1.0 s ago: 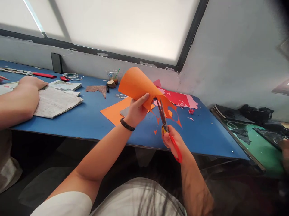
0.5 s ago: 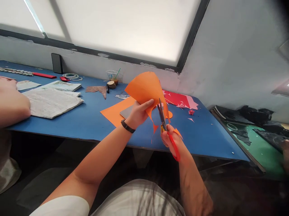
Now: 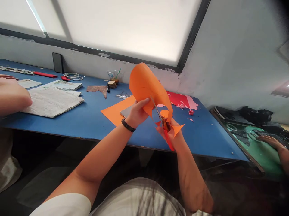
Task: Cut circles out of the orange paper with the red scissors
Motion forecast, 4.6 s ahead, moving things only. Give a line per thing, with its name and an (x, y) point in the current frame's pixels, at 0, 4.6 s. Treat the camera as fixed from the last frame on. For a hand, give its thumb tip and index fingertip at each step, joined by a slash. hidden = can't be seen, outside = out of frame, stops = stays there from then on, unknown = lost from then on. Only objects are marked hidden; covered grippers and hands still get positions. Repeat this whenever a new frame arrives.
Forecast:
left hand: (151, 97)/(151, 93) (157, 102)/(153, 100)
right hand: (155, 125)/(159, 121) (154, 124)/(155, 129)

